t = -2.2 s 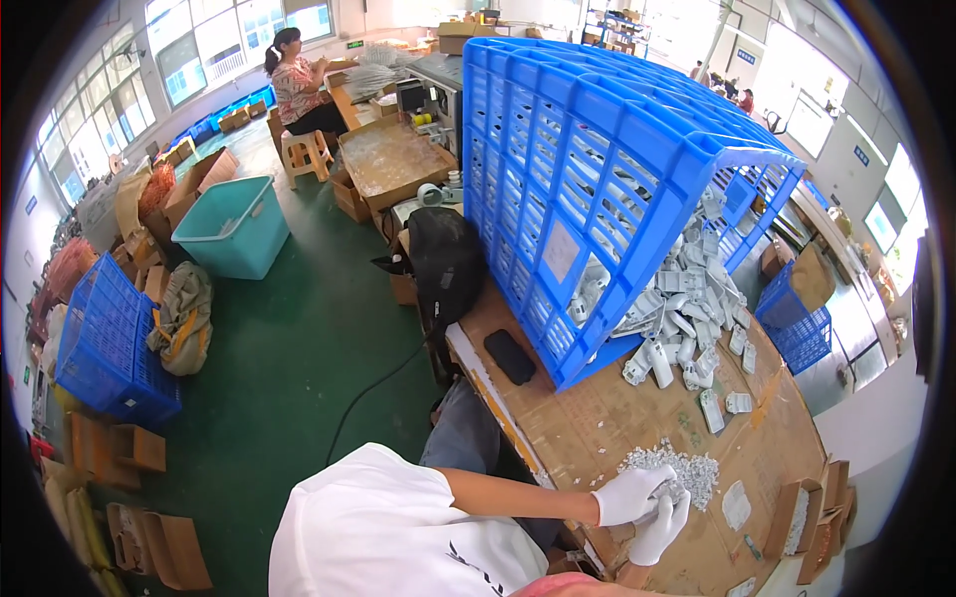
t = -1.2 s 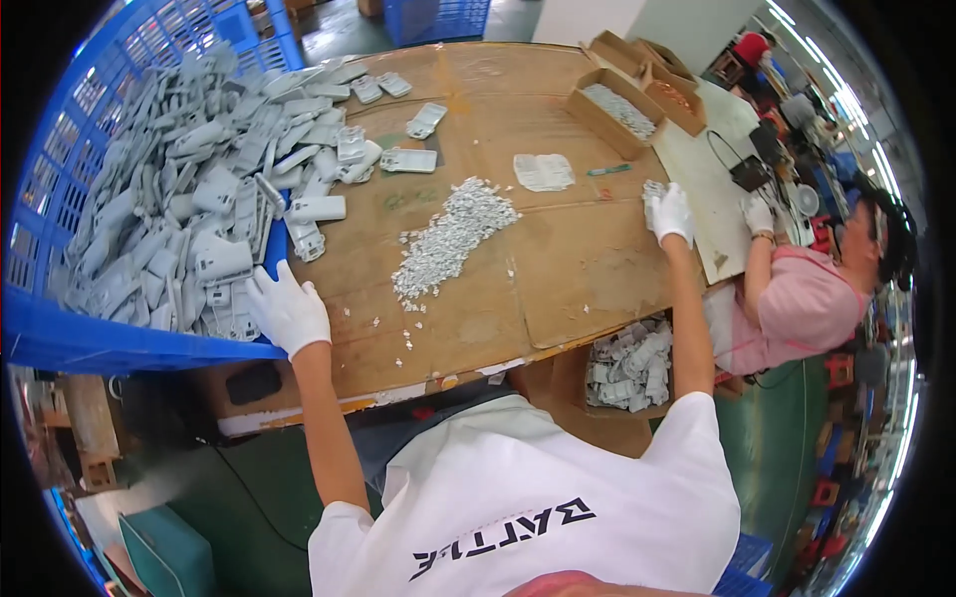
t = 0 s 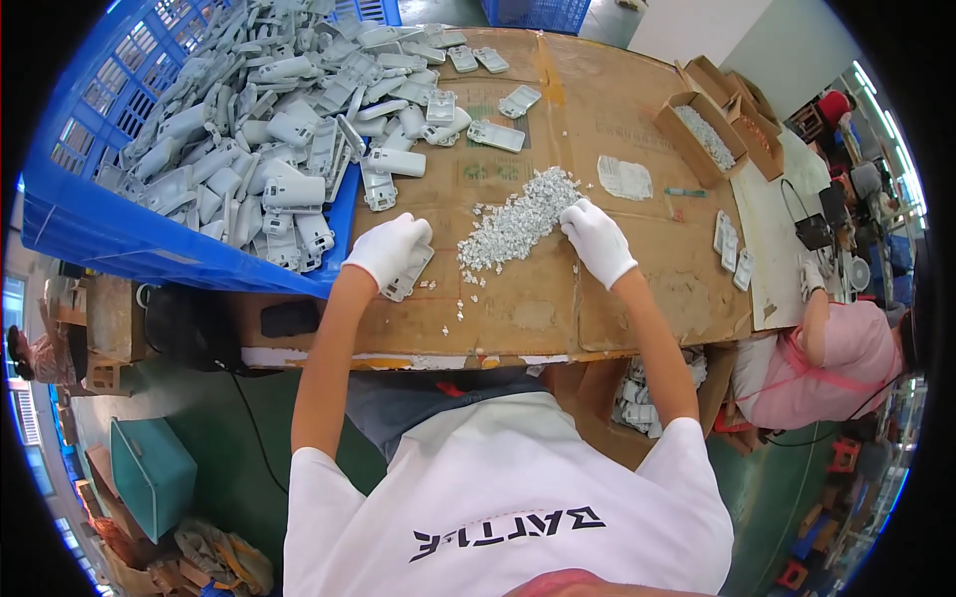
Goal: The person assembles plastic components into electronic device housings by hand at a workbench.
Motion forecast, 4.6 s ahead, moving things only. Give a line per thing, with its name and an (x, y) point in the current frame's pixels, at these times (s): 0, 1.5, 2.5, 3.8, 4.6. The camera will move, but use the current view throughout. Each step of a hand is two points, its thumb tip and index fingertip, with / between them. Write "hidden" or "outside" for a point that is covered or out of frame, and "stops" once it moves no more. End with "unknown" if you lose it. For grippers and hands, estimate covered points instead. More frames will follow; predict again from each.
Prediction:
light grey plastic housing: (406, 270) (527, 268) (534, 279) (538, 278) (549, 271)
left hand: (414, 252)/(421, 235) (515, 268)/(519, 246) (527, 285)/(529, 258) (530, 282)/(532, 261) (540, 276)/(539, 252)
right hand: (563, 229)/(566, 226) (522, 258)/(522, 254) (534, 268)/(534, 263) (539, 275)/(534, 267) (556, 269)/(548, 248)

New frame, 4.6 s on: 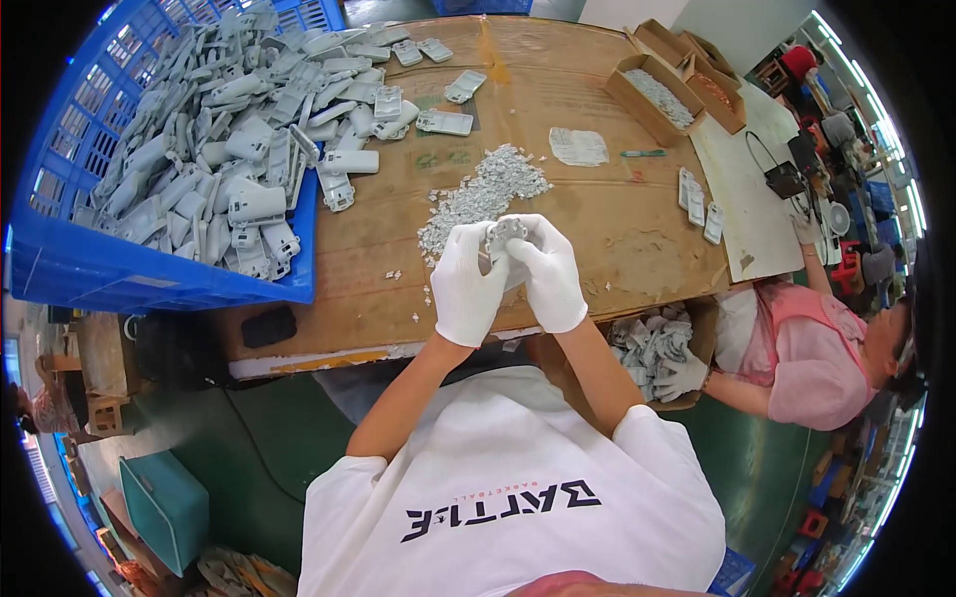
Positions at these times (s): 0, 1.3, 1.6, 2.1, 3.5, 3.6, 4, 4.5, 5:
light grey plastic housing: (506, 246) (472, 257) (472, 255) (459, 267) (677, 177) stops
light grey plastic housing: hidden hidden hidden hidden hidden hidden (357, 176) (377, 180) (387, 183)
left hand: (499, 252)/(494, 228) (454, 269)/(434, 249) (454, 268)/(434, 245) (454, 277)/(440, 246) (348, 207)/(342, 179) (362, 187)/(345, 152) (363, 177)/(348, 164) (377, 175)/(369, 156) (376, 173)/(367, 161)
right hand: (513, 243)/(503, 224) (455, 256)/(451, 247) (454, 253)/(452, 245) (468, 318)/(468, 296) (519, 262)/(511, 249) (497, 280)/(490, 262) (500, 271)/(500, 263) (503, 264)/(502, 257) (456, 239)/(456, 231)

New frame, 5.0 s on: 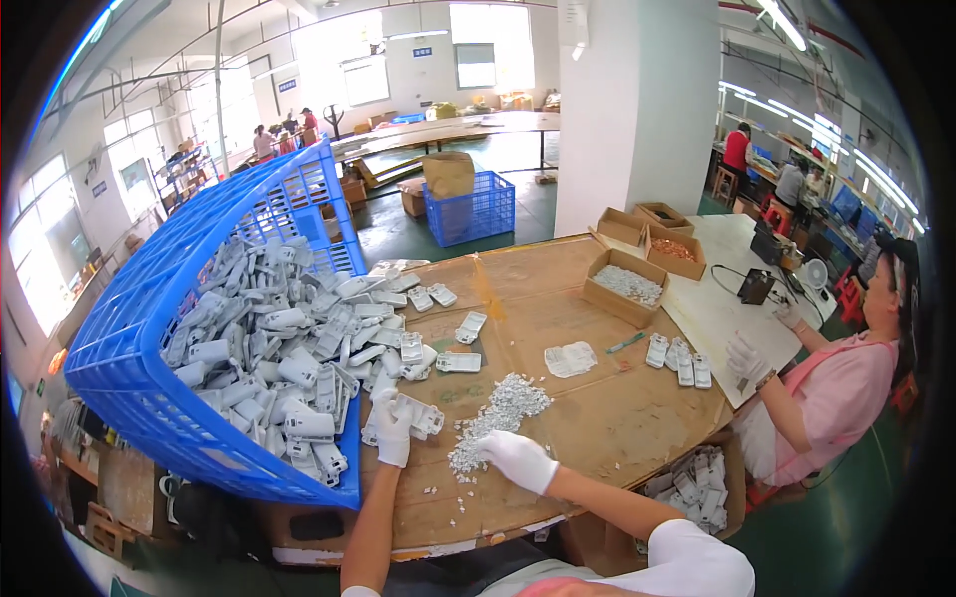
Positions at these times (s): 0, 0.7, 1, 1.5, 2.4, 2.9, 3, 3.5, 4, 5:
light grey plastic housing: (417, 416) (428, 418) (434, 430) (448, 426) stops
left hand: (407, 408)/(398, 398) (431, 418)/(417, 392) (438, 424)/(423, 403) (448, 431)/(438, 406) stops
right hand: (481, 459)/(480, 452) (434, 407)/(432, 399) (432, 422)/(430, 416) (439, 419)/(435, 404) (438, 419)/(429, 402) stops

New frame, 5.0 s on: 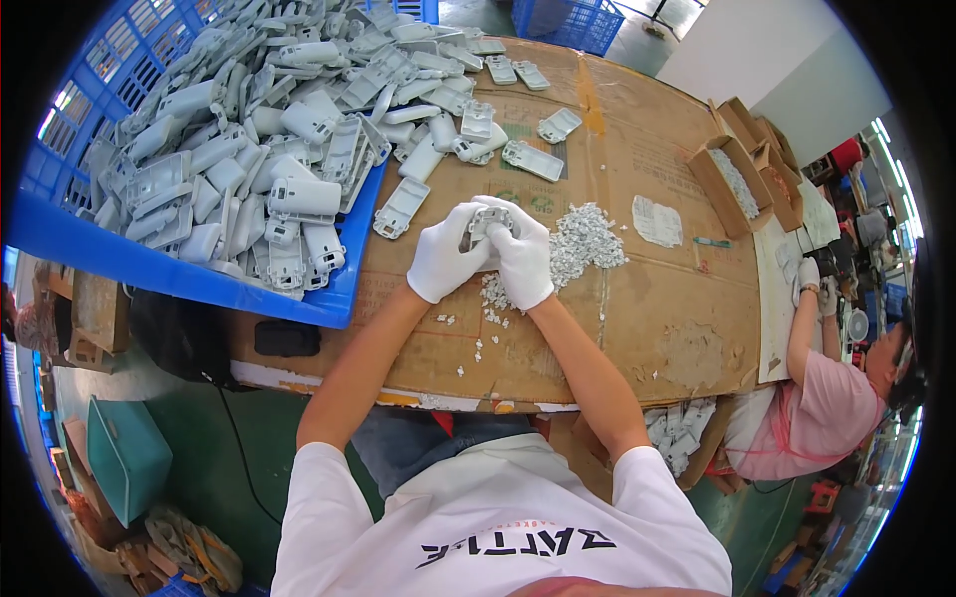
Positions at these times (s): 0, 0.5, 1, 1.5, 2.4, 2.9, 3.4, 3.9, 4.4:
light grey plastic housing: (488, 228) (506, 244) (533, 292) (534, 289) (747, 298) stops
light grey plastic housing: (400, 207) (400, 207) (400, 207) (400, 207) (430, 260) (427, 250) (485, 272) (535, 286) (535, 277)
left hand: (491, 238)/(483, 205) (518, 255)/(515, 221) (551, 310)/(559, 275) (578, 319)/(579, 277) (426, 246)/(436, 229) (424, 235)/(414, 226) (484, 267)/(478, 224) (530, 274)/(525, 238) (523, 274)/(529, 242)
right hand: (493, 227)/(478, 202) (526, 248)/(510, 214) (561, 304)/(547, 266) (595, 342)/(601, 302) (620, 258)/(624, 248) (620, 265)/(624, 264) (638, 253)/(637, 249) (541, 267)/(543, 258) (526, 263)/(525, 251)

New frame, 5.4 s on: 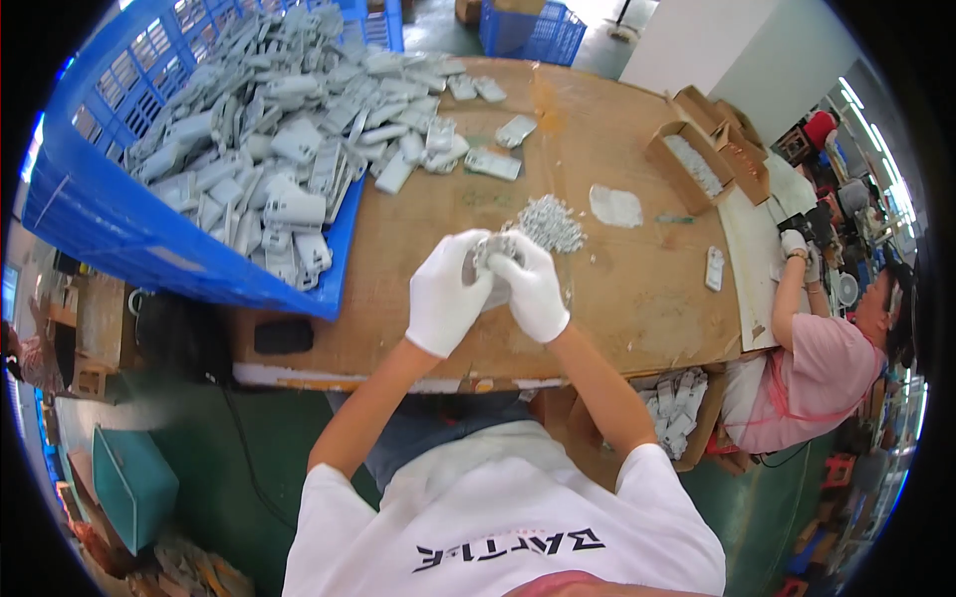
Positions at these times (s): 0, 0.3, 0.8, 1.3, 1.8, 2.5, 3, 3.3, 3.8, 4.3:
light grey plastic housing: (493, 264) (488, 263) (498, 265) (541, 257) (681, 253) (695, 259) stops
light grey plastic housing: (394, 173) (394, 173) (394, 173) (394, 173) (387, 174) (392, 194) (494, 262) (512, 270) (530, 267) (534, 277)
left hand: (483, 272)/(482, 239) (473, 259)/(467, 240) (479, 259)/(468, 250) (537, 254)/(519, 230) (401, 183)/(399, 177) (393, 203)/(389, 193) (481, 264)/(482, 230) (510, 274)/(504, 243) (516, 275)/(518, 245) (526, 285)/(526, 258)
right hand: (490, 262)/(481, 256) (487, 256)/(477, 246) (492, 263)/(480, 252) (540, 283)/(549, 271) (654, 256)/(668, 244) (587, 263)/(589, 264) (565, 270)/(565, 261) (521, 263)/(523, 253) (523, 259)/(520, 252) (535, 269)/(532, 267)

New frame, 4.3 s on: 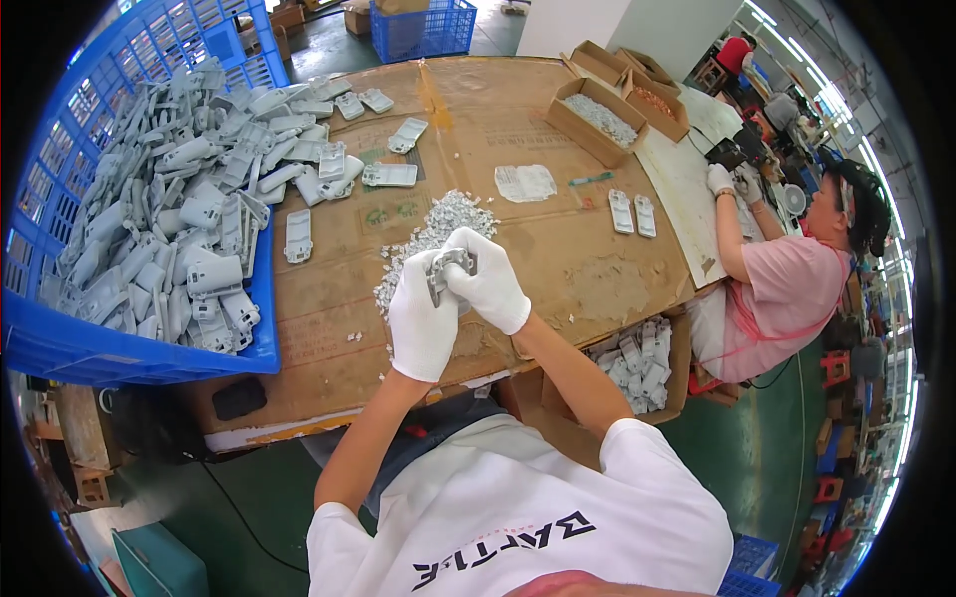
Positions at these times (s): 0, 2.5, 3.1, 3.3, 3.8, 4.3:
light grey plastic housing: (297, 236) (324, 276) (363, 275) (405, 286) (417, 281) (428, 275)
left hand: (447, 283)/(439, 257) (320, 280)/(311, 268) (353, 276)/(336, 243) (406, 289)/(392, 249) (417, 284)/(409, 250) (423, 282)/(419, 249)
right hand: (452, 266)/(449, 264) (495, 255)/(498, 256) (463, 262)/(460, 255) (419, 275)/(414, 267) (418, 269)/(420, 258) (429, 265)/(428, 260)

